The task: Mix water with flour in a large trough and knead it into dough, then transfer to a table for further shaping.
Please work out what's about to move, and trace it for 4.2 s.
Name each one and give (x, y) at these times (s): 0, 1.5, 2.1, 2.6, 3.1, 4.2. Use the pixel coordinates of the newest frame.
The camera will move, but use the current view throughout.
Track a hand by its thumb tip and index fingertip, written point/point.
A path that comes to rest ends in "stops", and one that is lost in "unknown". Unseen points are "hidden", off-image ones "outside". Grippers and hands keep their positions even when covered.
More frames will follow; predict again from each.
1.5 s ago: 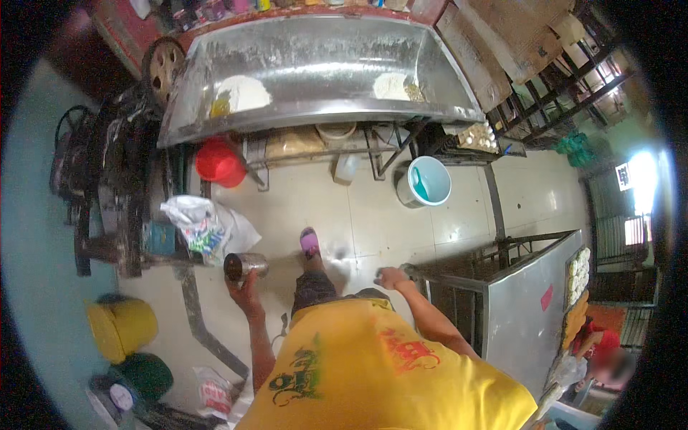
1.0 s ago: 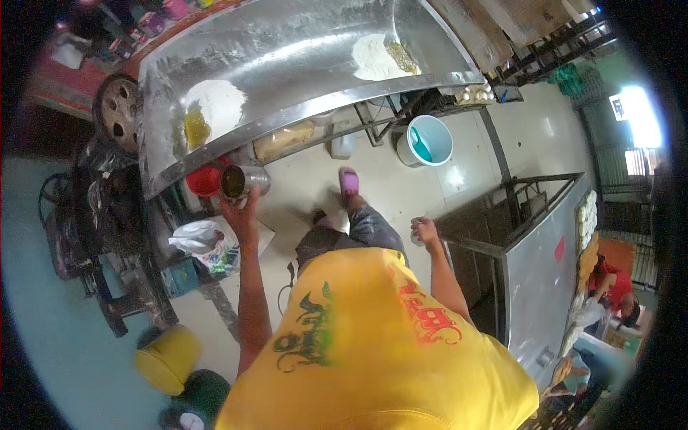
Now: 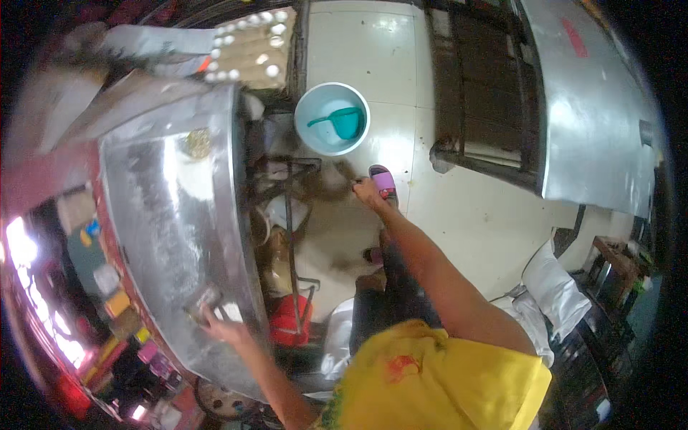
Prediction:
metal tin can: (203, 304) (215, 309) (211, 306) (230, 365) (233, 379) (239, 372)
teal plastic water dipper: (344, 123) (333, 117) (339, 124) (181, 213) (160, 347) (198, 386)
left hand: (204, 305)/(197, 306) (218, 305)/(211, 311) (216, 311)/(209, 317) (235, 360)/(227, 364) (237, 375)/(233, 382) (243, 370)/(237, 376)
right hand: (350, 182)/(355, 183) (334, 141)/(340, 143) (345, 169)/(349, 172) (221, 279)/(232, 264) (194, 370)/(194, 361) (216, 400)/(217, 393)

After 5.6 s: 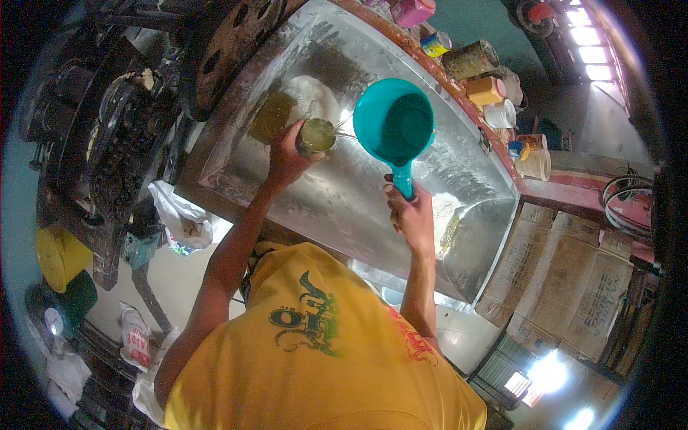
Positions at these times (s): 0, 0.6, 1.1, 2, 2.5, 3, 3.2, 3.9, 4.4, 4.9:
metal tin can: (315, 138) (294, 134) (262, 156) (309, 133) (308, 135) (313, 130) (317, 127) (314, 123) stops
teal plastic water dipper: (393, 121) (391, 131) (402, 169) (377, 128) (382, 112) (384, 106) (384, 106) (383, 102) (379, 106) (379, 110)
left hand: (322, 153)/(308, 121) (303, 142)/(297, 119) (271, 155)/(258, 141) (311, 149)/(299, 117) (314, 150)/(300, 119) (320, 146)/(306, 114) (323, 142)/(308, 111) (324, 138)/(307, 106) stops
right hand: (388, 186)/(387, 181) (385, 187)/(379, 186) (391, 213)/(385, 212) (377, 186)/(378, 190) (388, 177)/(391, 177) (388, 171)/(387, 173) (387, 171)/(385, 173) (386, 167)/(383, 169) (380, 170)/(379, 169) (380, 171)/(378, 170)

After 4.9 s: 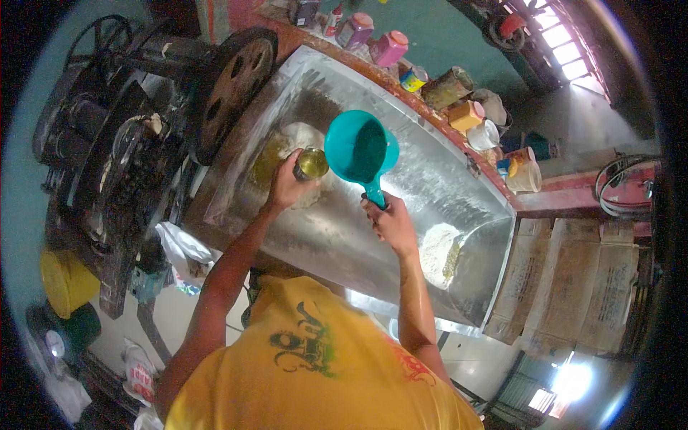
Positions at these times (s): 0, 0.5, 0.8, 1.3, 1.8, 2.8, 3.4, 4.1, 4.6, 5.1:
metal tin can: (311, 164) (288, 170) (254, 191) (273, 155) (367, 221) (432, 277) stops
teal plastic water dipper: (360, 147) (375, 157) (417, 189) (478, 286) (479, 364) (411, 331) (393, 314) (406, 317) (428, 348) (453, 362)
left hand: (316, 178)/(301, 149) (297, 176)/(286, 156) (269, 185)/(261, 177) (282, 163)/(268, 147) (374, 235)/(362, 209) (433, 286)/(432, 268) (425, 270)/(424, 253) (435, 289)/(432, 268) (434, 290)/(434, 271) (429, 286)/(431, 268)
right hand: (366, 203)/(364, 204) (376, 210)/(373, 213) (410, 236)/(405, 236) (460, 327)/(454, 321) (459, 389)/(455, 383) (402, 339)/(394, 342) (382, 317)/(382, 318) (397, 333)/(393, 333) (414, 363)/(409, 366) (437, 378)/(433, 384)

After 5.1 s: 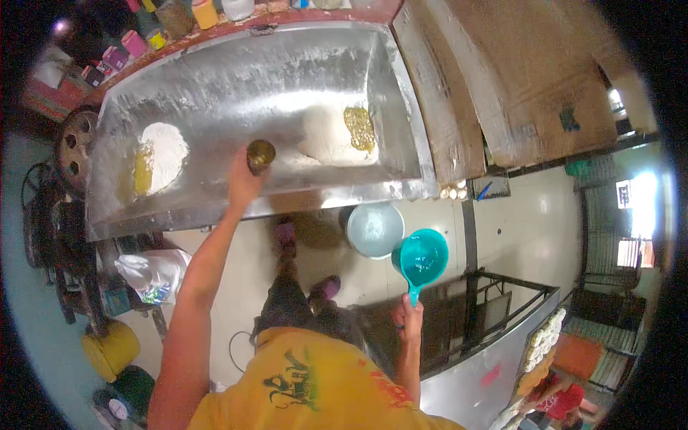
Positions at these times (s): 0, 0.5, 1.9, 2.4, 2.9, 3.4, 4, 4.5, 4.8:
metal tin can: (260, 157) (279, 159) (339, 122) (343, 124) (346, 122) (350, 121) (354, 119) (357, 123) (359, 152)
teal plastic water dipper: (421, 257) (432, 171) (394, 99) (403, 91) (403, 88) (405, 88) (408, 94) (411, 95) (420, 109)
left hand: (267, 165)/(248, 144) (285, 171)/(271, 147) (344, 139)/(331, 108) stops
right hand: (405, 293)/(406, 305) (418, 232)/(413, 243) (401, 152)/(402, 162) (409, 145)/(414, 159) (410, 141)/(416, 155) (411, 140)/(416, 154) (410, 145)/(412, 156) (409, 140)/(406, 150) (416, 150)/(413, 159)

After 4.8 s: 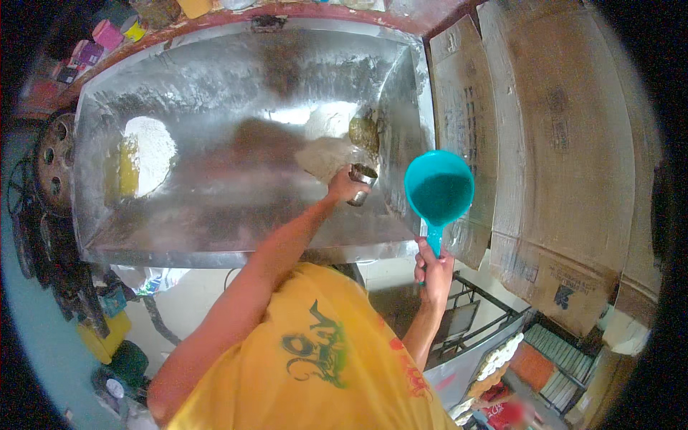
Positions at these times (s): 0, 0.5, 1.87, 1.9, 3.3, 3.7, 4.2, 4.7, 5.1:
metal tin can: (360, 184) (361, 184) (380, 176) (380, 175) (371, 175) (371, 173) (373, 173) (376, 175) (369, 172)
teal plastic water dipper: (439, 187) (427, 173) (433, 168) (434, 169) (428, 181) (431, 180) (429, 180) (432, 183) (438, 213)
left hand: (368, 189)/(358, 171) (371, 189)/(359, 174) (379, 188)/(372, 164) (379, 188)/(372, 162) (371, 191)/(365, 157) stops
right hand: (422, 239)/(416, 240) (419, 232)/(415, 234) (426, 222)/(424, 226) (425, 222)/(423, 227) (418, 237)/(421, 241) (420, 236)/(422, 241) (419, 236)/(420, 246) (418, 237)/(420, 244) (423, 271)/(417, 270)

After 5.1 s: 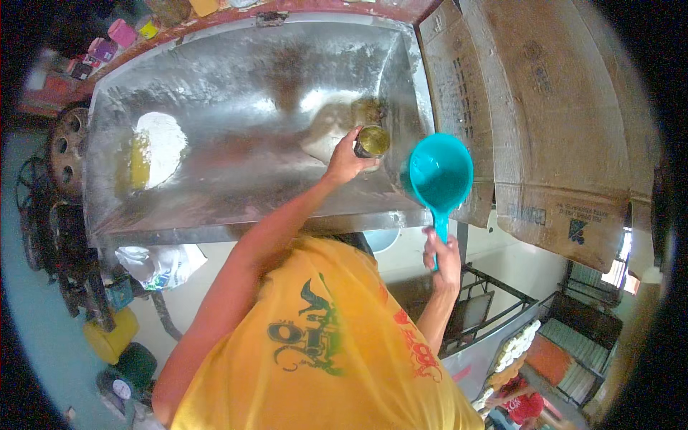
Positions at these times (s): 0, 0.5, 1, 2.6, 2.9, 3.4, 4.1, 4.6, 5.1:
metal tin can: (371, 143) (367, 151) (371, 164) (346, 141) (301, 87) outside outside stops
teal plastic water dipper: (440, 172) (432, 231) (422, 163) hidden hidden hidden hidden (356, 225) (356, 225)
left hand: (379, 161)/(364, 127) (373, 171)/(357, 136) (378, 183)/(362, 147) (347, 144)/(336, 133) (320, 94)/(292, 74) outside (261, 45)/(236, 31) (127, 292)/(118, 288) (130, 335)/(126, 328)
right hand: (431, 231)/(425, 233) (428, 287)/(426, 288) (419, 228)/(419, 231) (362, 244)/(358, 246) (362, 254)/(358, 255) (334, 284)/(329, 286) (243, 346)/(231, 332) outside outside/(145, 426)

